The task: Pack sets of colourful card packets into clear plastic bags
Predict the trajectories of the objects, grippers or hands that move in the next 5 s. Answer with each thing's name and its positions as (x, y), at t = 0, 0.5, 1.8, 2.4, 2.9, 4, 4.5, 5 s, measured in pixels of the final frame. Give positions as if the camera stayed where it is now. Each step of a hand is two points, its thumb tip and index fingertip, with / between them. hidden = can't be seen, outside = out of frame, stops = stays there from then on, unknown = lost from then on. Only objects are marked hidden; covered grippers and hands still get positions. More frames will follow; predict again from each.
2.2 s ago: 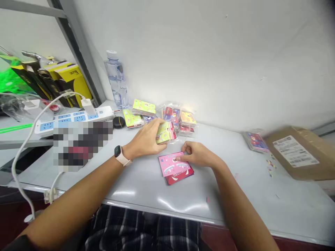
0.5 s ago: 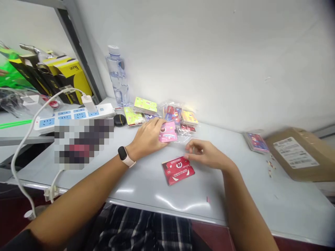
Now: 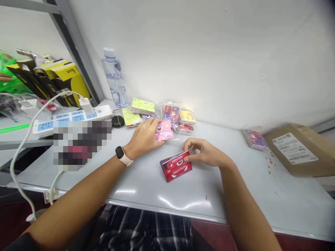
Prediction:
clear plastic bag of card packets: (165, 131) (166, 133) (169, 138) (170, 137) (166, 133) stops
red card packet: (176, 166) (196, 130) (168, 137) (168, 136) (164, 131) stops
purple card packet: hidden (175, 167) (175, 167) (175, 167) (175, 167) (193, 129) (189, 133) (185, 132)
left hand: (164, 138)/(163, 123) (164, 139)/(164, 124) (166, 144)/(169, 126) (166, 143)/(169, 125) (163, 138)/(162, 125) stops
right hand: (184, 159)/(186, 154) (206, 123)/(211, 121) (181, 138)/(177, 131) (192, 133)/(187, 127) (182, 165)/(184, 156) (206, 125)/(210, 124) (200, 126)/(206, 123) (196, 127)/(200, 125)

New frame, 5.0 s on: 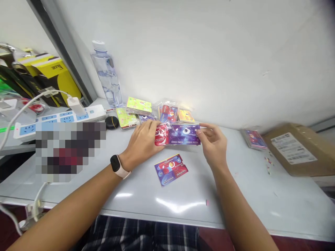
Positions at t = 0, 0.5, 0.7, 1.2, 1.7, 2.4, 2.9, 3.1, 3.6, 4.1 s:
purple card packet: (185, 135) (186, 135) (186, 135) (185, 135) (169, 138) (162, 134) (161, 134) (162, 134) (161, 135) (164, 137)
red and blue card packet: (171, 169) (171, 169) (171, 169) (171, 169) (171, 169) (171, 169) (171, 171) (171, 171) (195, 136) (190, 135)
left hand: (162, 142)/(162, 126) (163, 142)/(163, 126) (162, 141)/(162, 126) (162, 144)/(164, 127) (164, 145)/(166, 128) (163, 141)/(160, 126) (164, 143)/(160, 127) (165, 145)/(161, 128) (166, 146)/(160, 129) (166, 149)/(162, 131)
right hand: (196, 129)/(199, 126) (197, 129)/(200, 126) (199, 129)/(201, 126) (197, 129)/(199, 126) (185, 138)/(180, 136) (182, 146)/(186, 149) (182, 170)/(181, 159) (180, 166)/(183, 159) (208, 128)/(209, 125) (202, 127)/(206, 125)

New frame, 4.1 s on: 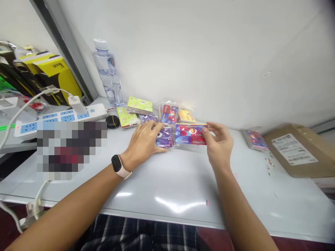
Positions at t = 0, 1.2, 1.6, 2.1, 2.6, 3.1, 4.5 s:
red and blue card packet: (191, 135) (188, 135) (170, 137) (165, 137) (164, 134) (168, 140) hidden
left hand: (166, 149)/(162, 130) (167, 148)/(164, 128) (168, 148)/(165, 129) (165, 144)/(165, 128) (171, 145)/(167, 123) (180, 153)/(176, 125) (176, 153)/(176, 127)
right hand: (203, 127)/(207, 125) (201, 127)/(204, 125) (183, 135)/(180, 132) (175, 146)/(170, 140) (196, 141)/(193, 132) (181, 149)/(180, 136) (172, 151)/(166, 142)

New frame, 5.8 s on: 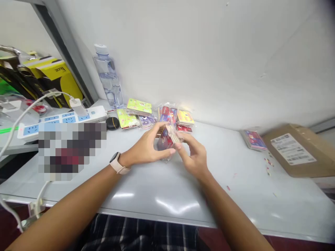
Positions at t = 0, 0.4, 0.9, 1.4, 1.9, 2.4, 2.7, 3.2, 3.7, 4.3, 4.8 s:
clear plastic bag of card packets: (168, 139) (172, 142) (170, 148) (169, 151) (169, 152) (169, 152) (169, 151) (171, 152) (175, 143) (182, 130) (191, 120)
red and blue card packet: (165, 142) (171, 144) (170, 149) (169, 151) (169, 153) (169, 153) (169, 152) (171, 153) (175, 143) (182, 130) (191, 120)
left hand: (174, 151)/(172, 124) (171, 137)/(170, 128) (171, 136)/(170, 132) (171, 135)/(171, 136) (169, 136)/(167, 141) (171, 144)/(160, 143) (171, 144)/(159, 141) (167, 145)/(169, 137) (170, 144)/(172, 135) (168, 131)/(168, 128) (168, 132)/(168, 130)
right hand: (177, 145)/(174, 134) (189, 135)/(185, 127) (185, 137)/(183, 131) (184, 137)/(181, 135) (186, 141)/(179, 147) (182, 145)/(179, 145) (177, 145)/(181, 142) (179, 146)/(176, 148) (187, 136)/(181, 142) (198, 128)/(196, 130) (203, 123)/(197, 131)

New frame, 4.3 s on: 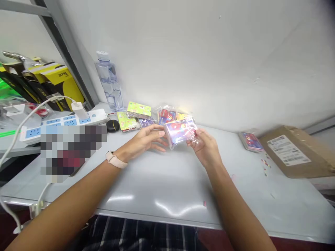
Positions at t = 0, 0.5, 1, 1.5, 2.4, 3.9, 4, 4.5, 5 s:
clear plastic bag of card packets: (181, 132) (190, 123) (187, 118) stops
red and blue card packet: (181, 132) (190, 123) (187, 118) stops
clear plastic bag: (251, 142) (251, 142) (251, 142) (248, 138) (176, 161) (169, 145) (169, 145) (171, 144) (164, 130)
stack of colourful card packets: (252, 142) (252, 142) (252, 142) (249, 139) (174, 159) (167, 145) (167, 146) (170, 145) (200, 136)
left hand: (167, 133)/(167, 131) (167, 134)/(167, 132) (169, 139)/(169, 136) (171, 140)/(170, 139) (173, 173)/(174, 151) (163, 146)/(170, 134) (164, 146)/(170, 134) (168, 148)/(170, 132) (158, 139)/(156, 122)
right hand: (196, 130)/(194, 132) (201, 126)/(195, 133) (186, 135)/(187, 144) (242, 142)/(250, 141) (190, 158)/(193, 154) (173, 143)/(172, 146) (173, 143)/(172, 145) (175, 144)/(176, 146) (213, 132)/(214, 139)

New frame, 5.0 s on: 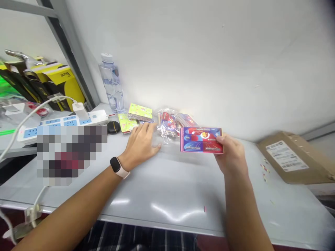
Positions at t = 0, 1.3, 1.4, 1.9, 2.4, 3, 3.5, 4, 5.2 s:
clear plastic bag: (166, 133) (171, 141) (171, 141) (172, 136) (175, 137) (168, 133) (168, 132) (173, 135) (173, 149)
stack of colourful card packets: (202, 140) (165, 177) stops
left hand: (159, 142)/(158, 125) (158, 147)/(163, 126) (157, 146)/(162, 124) (162, 143)/(161, 111) (166, 148)/(168, 114) (167, 141)/(165, 121) (165, 137)/(163, 119) (158, 127)/(153, 109) (171, 161)/(172, 141)
right hand: (214, 136)/(216, 143) (183, 143)/(180, 142) (184, 144)/(182, 141) (182, 143)/(183, 141) (181, 140)/(179, 143) (177, 144)/(181, 143) (187, 135)/(189, 150) (185, 137)/(192, 153) (194, 116)/(196, 137)

